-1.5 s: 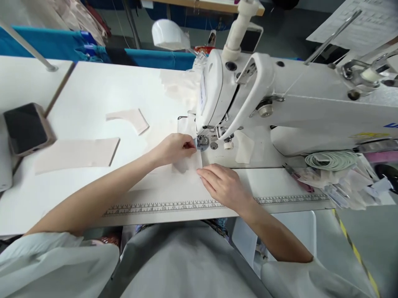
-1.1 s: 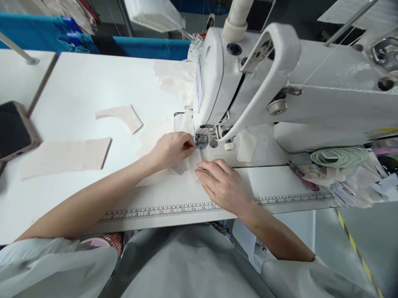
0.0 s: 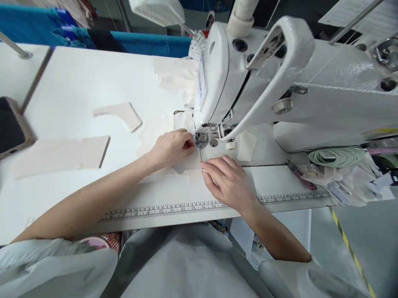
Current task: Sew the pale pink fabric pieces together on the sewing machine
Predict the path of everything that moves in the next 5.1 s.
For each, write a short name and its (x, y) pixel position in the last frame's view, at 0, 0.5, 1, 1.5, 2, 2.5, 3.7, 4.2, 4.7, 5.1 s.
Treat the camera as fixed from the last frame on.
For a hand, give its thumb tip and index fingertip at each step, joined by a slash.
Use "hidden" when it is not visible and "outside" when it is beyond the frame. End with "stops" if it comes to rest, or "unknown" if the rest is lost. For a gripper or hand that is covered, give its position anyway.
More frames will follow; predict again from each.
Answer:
small sheer pale fabric piece: (193, 162) (190, 163) (197, 163) (195, 160) (195, 153) (195, 149) (189, 133) (188, 130) stops
layered pale pink fabric panel: (180, 167) (180, 167) hidden hidden hidden hidden (175, 134) stops
left hand: (190, 147)/(191, 148) (190, 147)/(191, 148) (192, 168)/(196, 158) (193, 166)/(194, 153) (192, 163)/(194, 150) (192, 162)/(195, 150) (192, 159)/(196, 144) stops
right hand: (204, 173)/(198, 166) (203, 168)/(199, 158) (202, 168)/(200, 160) (200, 162)/(198, 153) (201, 158)/(198, 148) (201, 157)/(198, 148) (207, 150)/(203, 143) (218, 135)/(220, 146) (217, 138)/(219, 147) (220, 137)/(220, 144)

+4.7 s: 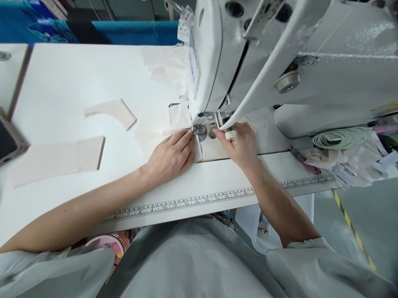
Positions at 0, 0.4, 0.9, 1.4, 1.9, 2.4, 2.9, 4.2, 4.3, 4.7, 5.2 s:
small sheer pale fabric piece: (185, 123) (185, 124) (190, 141) (192, 143) stops
layered pale pink fabric panel: (173, 128) (173, 129) (176, 136) (178, 137) stops
left hand: (192, 153)/(198, 138) (193, 153)/(197, 139) (197, 166)/(198, 156) (194, 162)/(197, 160) (196, 160)/(198, 158) (193, 159)/(196, 159) (193, 158)/(196, 159) (194, 154)/(195, 156) (194, 155)/(195, 156) (196, 159)/(198, 158) (196, 160)/(198, 159)
right hand: (216, 129)/(219, 139) (219, 127)/(220, 136) (212, 153)/(207, 154) (213, 160)/(207, 161) (210, 166)/(203, 160) (213, 166)/(207, 165) (214, 166)/(208, 165) (210, 167)/(202, 159) (209, 167)/(202, 159) (208, 168)/(204, 163) (208, 167)/(205, 164)

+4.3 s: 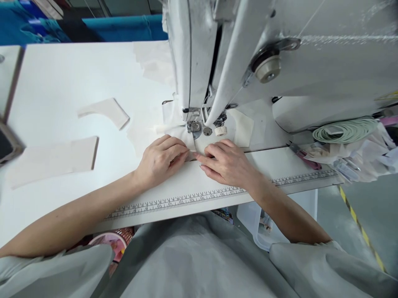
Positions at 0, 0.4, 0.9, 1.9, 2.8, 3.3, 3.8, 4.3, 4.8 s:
small sheer pale fabric piece: (186, 140) (188, 142) (188, 142) (187, 142) (182, 142) (182, 141) (181, 140) (179, 133) (174, 123)
layered pale pink fabric panel: (170, 132) (172, 133) (172, 134) (171, 135) (169, 137) (169, 135) (168, 134) (165, 128) (163, 119)
left hand: (187, 152)/(189, 154) (190, 157)/(192, 156) (190, 158)/(192, 157) (188, 158)/(191, 157) (193, 172)/(192, 161) (191, 172)/(190, 161) (191, 170)/(191, 158) (189, 161)/(191, 151) (186, 152)/(188, 143)
right hand: (203, 164)/(196, 157) (202, 166)/(199, 161) (202, 165)/(200, 162) (207, 162)/(199, 158) (203, 165)/(195, 159) (202, 164)/(194, 160) (201, 162)/(195, 158) (201, 155)/(192, 148) (199, 145)/(191, 139)

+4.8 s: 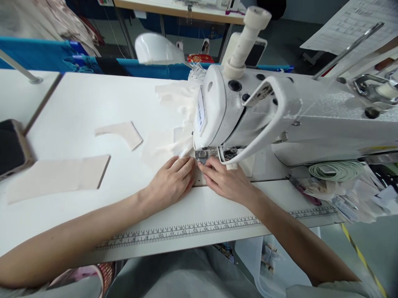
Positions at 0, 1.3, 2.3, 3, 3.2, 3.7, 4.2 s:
small sheer pale fabric piece: (185, 150) (179, 134) stops
layered pale pink fabric panel: (175, 145) (170, 130) stops
curved pale pink fabric piece: (124, 131) (124, 131) (128, 133) (129, 136) (128, 136) (125, 157) (197, 178)
left hand: (193, 178)/(195, 169) (187, 157)/(190, 146) (130, 143)/(132, 149) (127, 149)/(131, 150) (123, 146)/(125, 146) (113, 148)/(111, 146) (189, 176)/(189, 178)
right hand: (206, 172)/(199, 165) (218, 160)/(217, 164) (215, 167)/(213, 170) (215, 167)/(210, 167) (215, 167)/(211, 166) (215, 168)/(210, 165) (208, 179)/(205, 179)

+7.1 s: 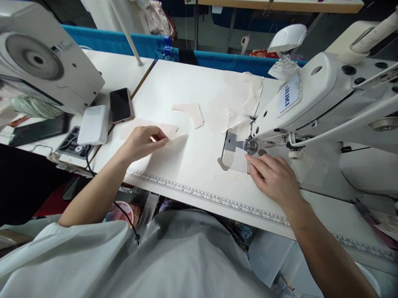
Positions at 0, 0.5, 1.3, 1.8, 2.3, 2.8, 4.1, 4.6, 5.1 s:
long pale pink fabric piece: (152, 131) (183, 155) (237, 168) (239, 166) (240, 165) (236, 166) (231, 162) stops
left hand: (170, 142)/(167, 146) (198, 150)/(192, 147) (242, 154)/(239, 157) (238, 150)/(236, 151) (240, 151)/(236, 151) (239, 150)/(236, 151) (210, 155)/(213, 153) stops
right hand: (252, 166)/(244, 157) (253, 167)/(244, 158) (250, 179)/(237, 177) (249, 174)/(240, 175) (249, 174)/(241, 179) (253, 164)/(246, 155) stops

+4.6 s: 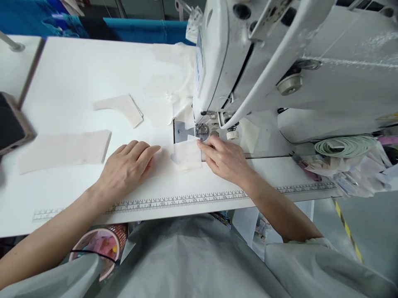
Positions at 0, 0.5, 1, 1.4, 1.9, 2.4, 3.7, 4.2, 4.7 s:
small sheer pale fabric piece: (249, 135) (249, 135) (249, 135) (249, 135) (249, 135) (251, 132) (190, 159) (193, 150) (193, 151)
left hand: (152, 157)/(160, 149) (153, 158)/(160, 149) (154, 157)/(161, 150) (156, 160)/(166, 153) (194, 179)/(207, 170) (250, 160)/(252, 146) (188, 156)/(180, 153) (188, 136)/(188, 138) (188, 137)/(187, 138)
right hand: (208, 151)/(197, 142) (207, 151)/(198, 142) (207, 151)/(197, 142) (208, 151)/(197, 143) (273, 134)/(266, 129) (277, 128)/(272, 127) (193, 185)/(184, 186) (202, 167)/(195, 166) (202, 166)/(195, 166)

